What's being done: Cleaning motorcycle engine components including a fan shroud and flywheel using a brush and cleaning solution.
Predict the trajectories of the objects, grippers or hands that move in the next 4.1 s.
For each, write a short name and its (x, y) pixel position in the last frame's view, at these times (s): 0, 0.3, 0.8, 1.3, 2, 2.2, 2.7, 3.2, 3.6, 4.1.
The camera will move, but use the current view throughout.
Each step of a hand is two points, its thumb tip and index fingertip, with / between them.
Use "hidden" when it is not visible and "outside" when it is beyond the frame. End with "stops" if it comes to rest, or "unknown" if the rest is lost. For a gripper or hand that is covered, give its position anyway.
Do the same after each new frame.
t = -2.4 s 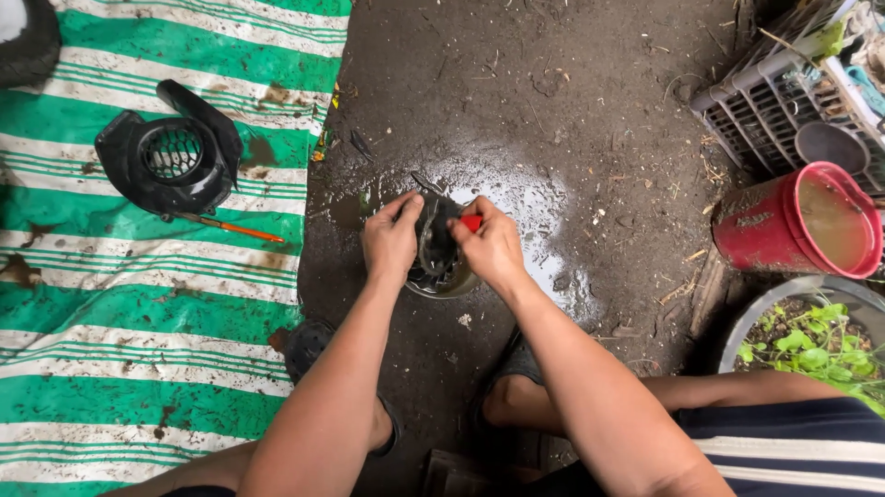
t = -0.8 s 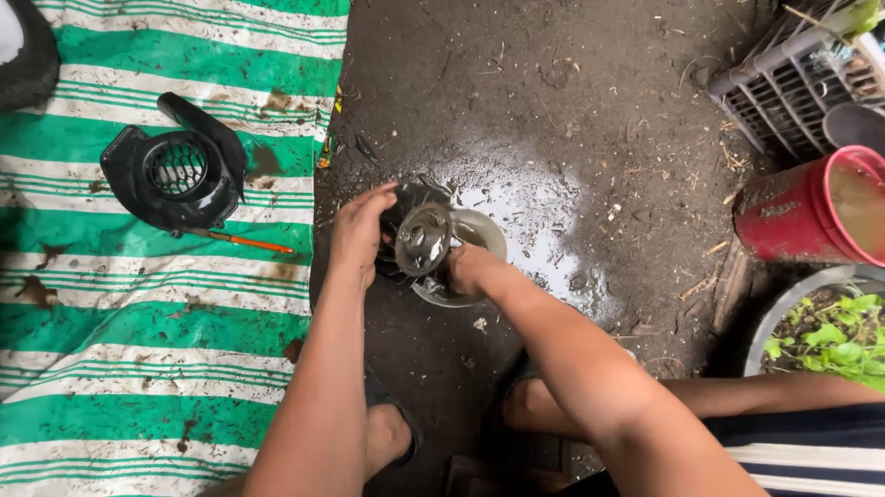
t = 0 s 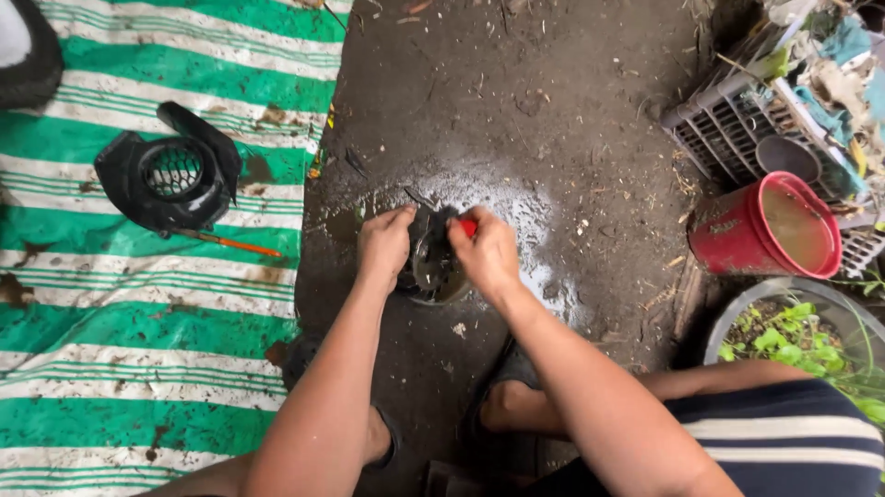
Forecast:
black finned flywheel fan: (430, 251) (427, 252) (416, 251) (419, 232) (404, 240) (412, 245) stops
red-handled brush: (460, 228) (459, 230) (427, 275) (463, 252) (444, 276) (477, 255) (451, 237) (448, 242) (464, 235) (456, 240)
left hand: (411, 210)/(414, 211) (408, 210)/(411, 210) (412, 209)/(413, 214) (402, 186)/(403, 194) (370, 215)/(376, 199) (380, 233)/(388, 195) (406, 228)/(403, 211) (388, 215)/(392, 200) (387, 218)/(393, 202) (395, 216)/(397, 199)
right hand: (441, 236)/(446, 233) (437, 239)/(445, 235) (417, 274)/(422, 262) (457, 270)/(459, 265) (445, 298)/(449, 283) (465, 274)/(468, 262) (432, 237)/(435, 236) (431, 245)/(434, 231) (449, 232)/(452, 236) (435, 240)/(434, 238)

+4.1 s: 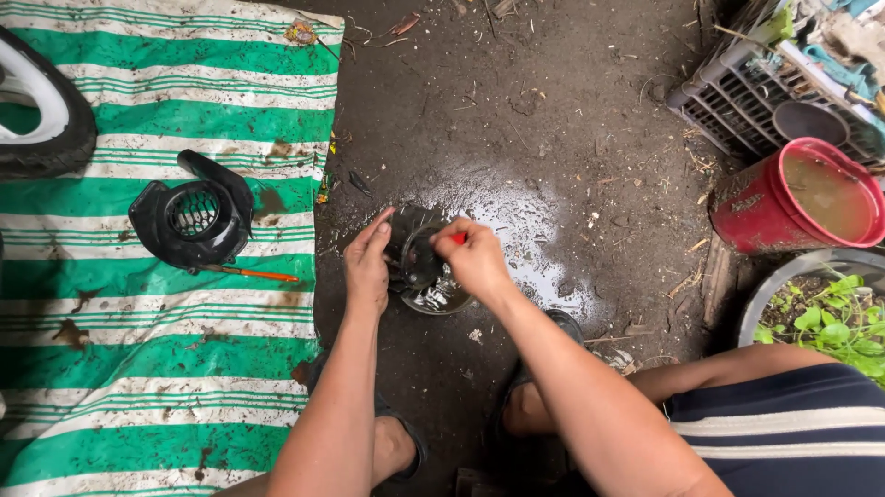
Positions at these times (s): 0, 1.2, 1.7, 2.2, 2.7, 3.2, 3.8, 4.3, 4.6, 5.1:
red-handled brush: (451, 242) (451, 236) (435, 246) (457, 242) (453, 238) (450, 234) (455, 229) (428, 254) (450, 229) (478, 215)
left hand: (390, 224)/(392, 208) (392, 215)/(398, 204) (391, 216)/(398, 206) (382, 213)/(389, 201) (368, 219)/(372, 207) (398, 219)/(397, 210) (401, 214)/(402, 205) (393, 210)/(396, 203) (399, 211)/(403, 204) (387, 210)/(389, 207)
right hand: (430, 244)/(430, 242) (433, 239)/(427, 240) (421, 250)/(421, 250) (448, 254)/(449, 255) (454, 296)/(462, 294) (438, 241)/(443, 238) (439, 234)/(440, 235) (415, 261)/(412, 256) (434, 238)/(433, 237) (463, 212)/(463, 225)

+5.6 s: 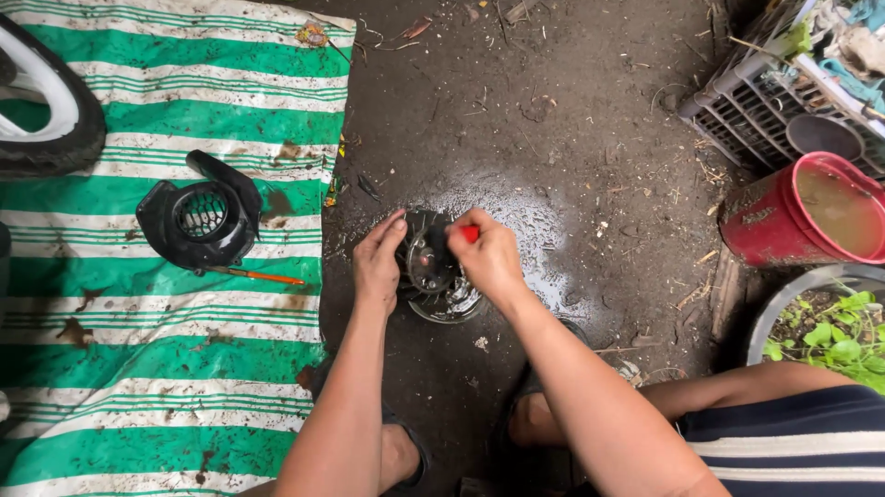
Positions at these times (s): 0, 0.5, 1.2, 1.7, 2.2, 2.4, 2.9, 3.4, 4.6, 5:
red-handled brush: (462, 236) (468, 231) (475, 231) (467, 233) (453, 245) (470, 229) (445, 251) (439, 252) (467, 231) (460, 242)
right hand: (442, 241)/(445, 238) (450, 232)/(455, 234) (455, 231)/(455, 229) (447, 245)/(451, 228) (442, 250)/(444, 239) (454, 235)/(456, 229) (438, 260)/(436, 248) (431, 256)/(431, 240) (447, 234)/(449, 230) (438, 247)/(437, 244)

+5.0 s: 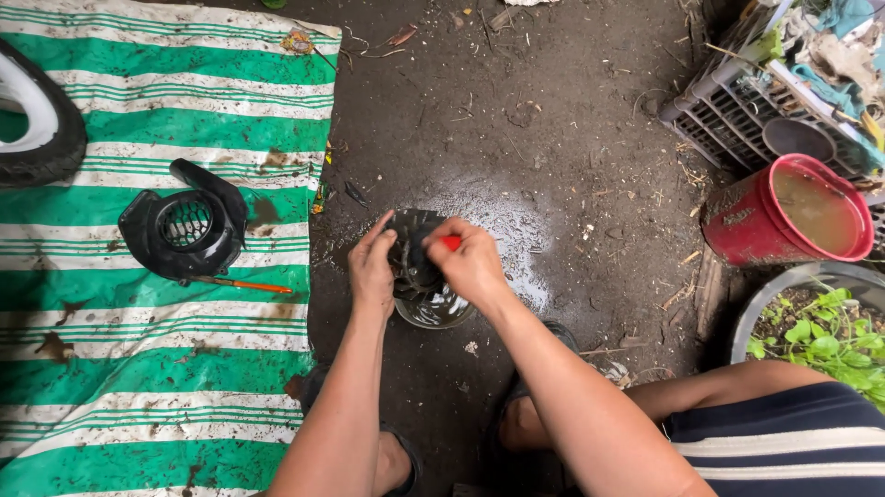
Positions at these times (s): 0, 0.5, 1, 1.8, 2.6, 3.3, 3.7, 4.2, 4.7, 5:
red-handled brush: (445, 244) (452, 263) (443, 263) (427, 263) (443, 243) (424, 268) (426, 275) (433, 287) (462, 260) (460, 270)
left hand: (390, 231)/(387, 212) (384, 246)/(386, 210) (360, 246)/(373, 214) (396, 226)/(397, 213) (401, 226)/(406, 211) (399, 228)/(403, 213) (398, 223)/(401, 210) (388, 212)/(390, 199) (393, 224)/(393, 210) (368, 233)/(374, 209)
right hand: (424, 250)/(423, 247) (445, 264)/(452, 270) (442, 292)/(450, 298) (418, 260)/(421, 255) (429, 241)/(427, 241) (410, 268)/(412, 266) (417, 275)/(421, 273) (426, 285)/(432, 283) (456, 262)/(455, 259) (452, 290)/(452, 296)

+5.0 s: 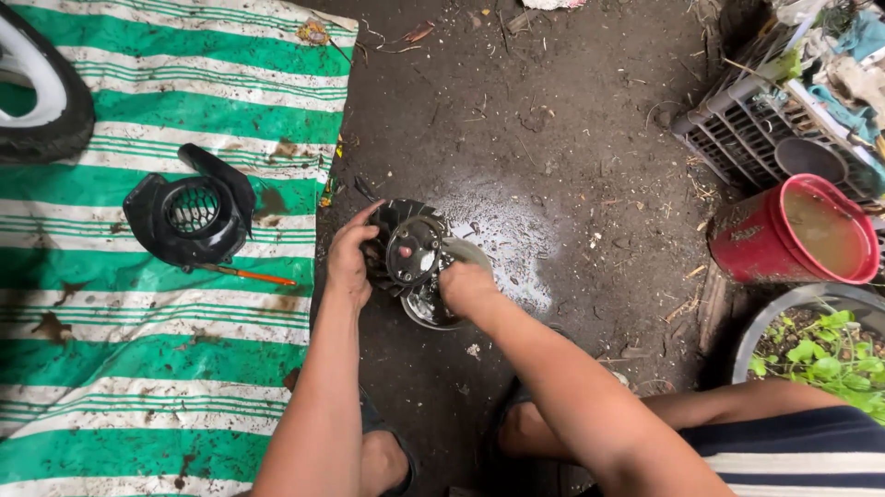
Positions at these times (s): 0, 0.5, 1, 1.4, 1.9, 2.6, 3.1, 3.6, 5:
black finned flywheel fan: (408, 248) (402, 253) (433, 270) (431, 258) (423, 266) (417, 259) (419, 256) (429, 255) (425, 250)
red-handled brush: (464, 271) (459, 284) (469, 231) (467, 245) (449, 255) (442, 261) (445, 251) (480, 234) (451, 251)
left hand: (375, 229)/(381, 204) (382, 221)/(377, 205) (417, 243)/(420, 221) (406, 231)/(412, 210) (412, 241)/(419, 217) (400, 239)/(407, 216) (400, 239)/(411, 209) (414, 233)/(414, 211) (408, 220)/(412, 207)
right hand: (453, 290)/(453, 296) (460, 291)/(466, 284) (452, 230)/(458, 227) (440, 249)/(453, 241) (435, 256)/(445, 246) (427, 265)/(436, 255) (431, 249)/(441, 246) (463, 228)/(472, 233) (434, 250)/(445, 247)

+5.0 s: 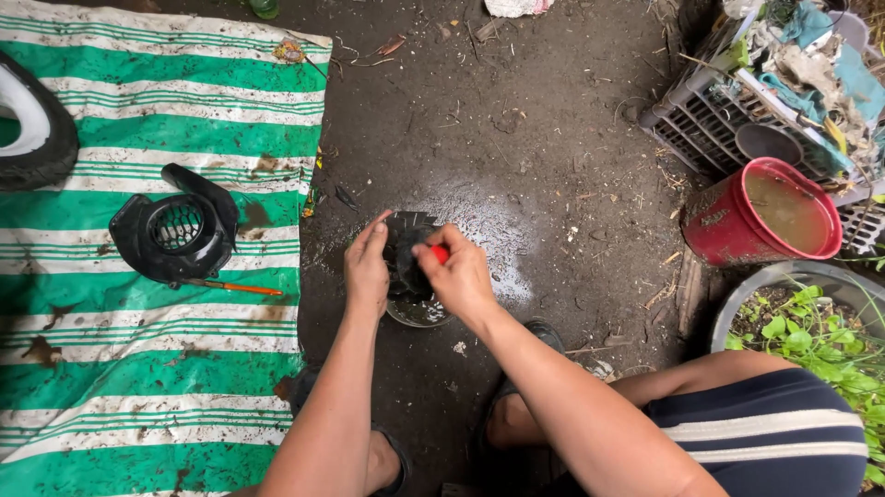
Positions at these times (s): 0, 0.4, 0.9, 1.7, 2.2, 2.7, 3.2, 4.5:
black finned flywheel fan: (408, 254) (407, 260) (409, 256) (389, 256) (378, 261) (405, 269) stops
red-handled brush: (433, 253) (430, 254) (444, 242) (432, 284) (431, 299) (434, 226) (430, 252) (443, 247)
left hand: (389, 225)/(393, 213) (384, 231)/(391, 214) (384, 238)/(393, 211) (342, 221)/(356, 207) (350, 242)/(353, 215) (394, 238)/(400, 227) (383, 222)/(391, 213) (388, 241)/(389, 219)
right hand: (417, 253)/(427, 249) (417, 254)/(426, 247) (424, 244)/(433, 241) (439, 295)/(444, 292) (436, 305)/(442, 304) (419, 236)/(426, 225) (413, 264)/(421, 252) (425, 254)/(432, 244)

